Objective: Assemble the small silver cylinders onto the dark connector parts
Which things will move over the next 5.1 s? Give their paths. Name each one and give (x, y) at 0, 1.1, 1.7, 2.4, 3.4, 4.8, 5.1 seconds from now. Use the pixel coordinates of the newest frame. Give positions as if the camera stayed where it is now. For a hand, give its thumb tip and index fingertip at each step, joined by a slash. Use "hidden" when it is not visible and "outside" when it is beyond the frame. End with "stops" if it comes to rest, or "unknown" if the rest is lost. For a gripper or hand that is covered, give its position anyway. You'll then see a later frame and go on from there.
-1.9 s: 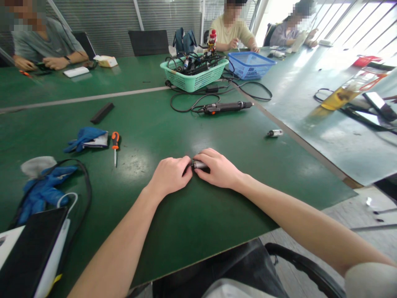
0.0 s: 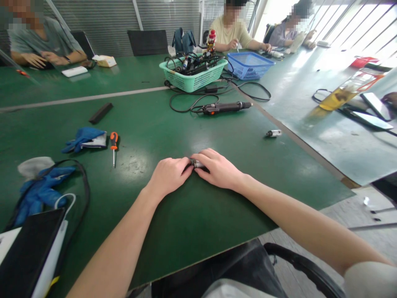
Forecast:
small silver cylinder with dark end: (197, 164) (257, 120) (219, 137) (184, 150) (192, 146) stops
small silver cylinder with dark end: (274, 133) (274, 133) hidden hidden (200, 158) (201, 158) (202, 161)
left hand: (191, 167)/(187, 168) (192, 164)/(187, 165) (187, 165)/(186, 165) (175, 161)/(177, 160) (180, 163)/(185, 147) (191, 166)/(188, 167) (191, 167)/(188, 167)
right hand: (198, 169)/(191, 159) (255, 121)/(253, 122) (220, 142)/(212, 139) (186, 155)/(179, 146) (200, 161)/(196, 157) (201, 165)/(197, 160) (200, 167)/(197, 166)

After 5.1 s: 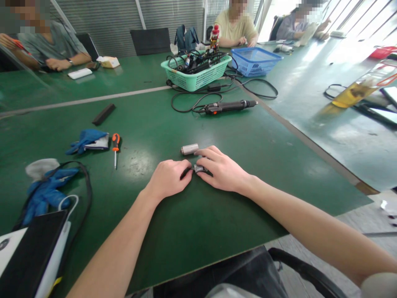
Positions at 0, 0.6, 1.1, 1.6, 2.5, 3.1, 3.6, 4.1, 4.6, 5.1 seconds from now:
right hand: (200, 173)/(197, 170) (194, 173)/(190, 159) (194, 173)/(187, 158) (197, 170)/(188, 160) (198, 174)/(193, 169) stops

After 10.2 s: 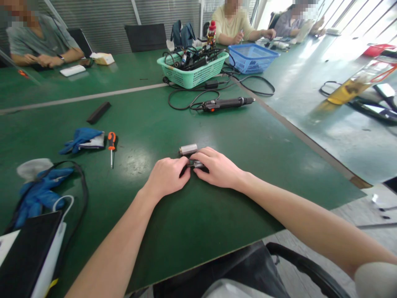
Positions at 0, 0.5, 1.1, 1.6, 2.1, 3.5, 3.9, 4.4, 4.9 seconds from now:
small silver cylinder with dark end: (188, 150) (188, 150) (188, 150) (188, 150) (188, 150) (193, 164) (194, 162) stops
small silver cylinder with dark end: (197, 165) (202, 160) (281, 139) (280, 140) (278, 136) stops
left hand: (187, 169)/(185, 169) (189, 171)/(188, 165) (186, 173)/(186, 168) (186, 173)/(186, 167) (183, 172)/(184, 166) (182, 168)/(182, 164) (183, 165)/(183, 161) stops
right hand: (197, 170)/(190, 163) (205, 168)/(196, 166) (282, 140)/(275, 134) (279, 144)/(272, 130) (205, 158)/(194, 145) (188, 169)/(185, 162) (189, 167)/(185, 159) stops

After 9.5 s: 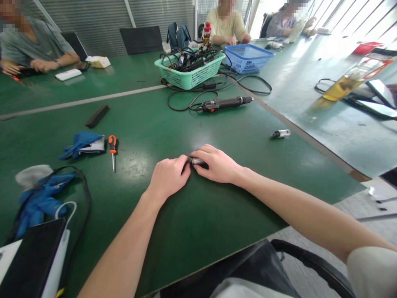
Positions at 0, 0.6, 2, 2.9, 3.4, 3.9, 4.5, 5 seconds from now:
small silver cylinder with dark end: (197, 161) (197, 162) (205, 158) (260, 125) (240, 136) (179, 159) (191, 157) (193, 154)
small silver cylinder with dark end: (282, 133) (282, 133) (282, 133) hidden hidden hidden (206, 168) (212, 164)
left hand: (187, 165)/(186, 165) (188, 165)/(186, 165) (190, 165)/(187, 164) (187, 167)/(185, 164) (186, 168)/(185, 165) (176, 162)/(175, 162) (182, 162)/(180, 159) (181, 161)/(181, 156)
right hand: (197, 166)/(190, 159) (197, 166)/(190, 159) (210, 160)/(201, 159) (262, 131)/(255, 124) (242, 140)/(235, 135) (182, 164)/(179, 161) (205, 163)/(196, 152) (204, 169)/(202, 163)

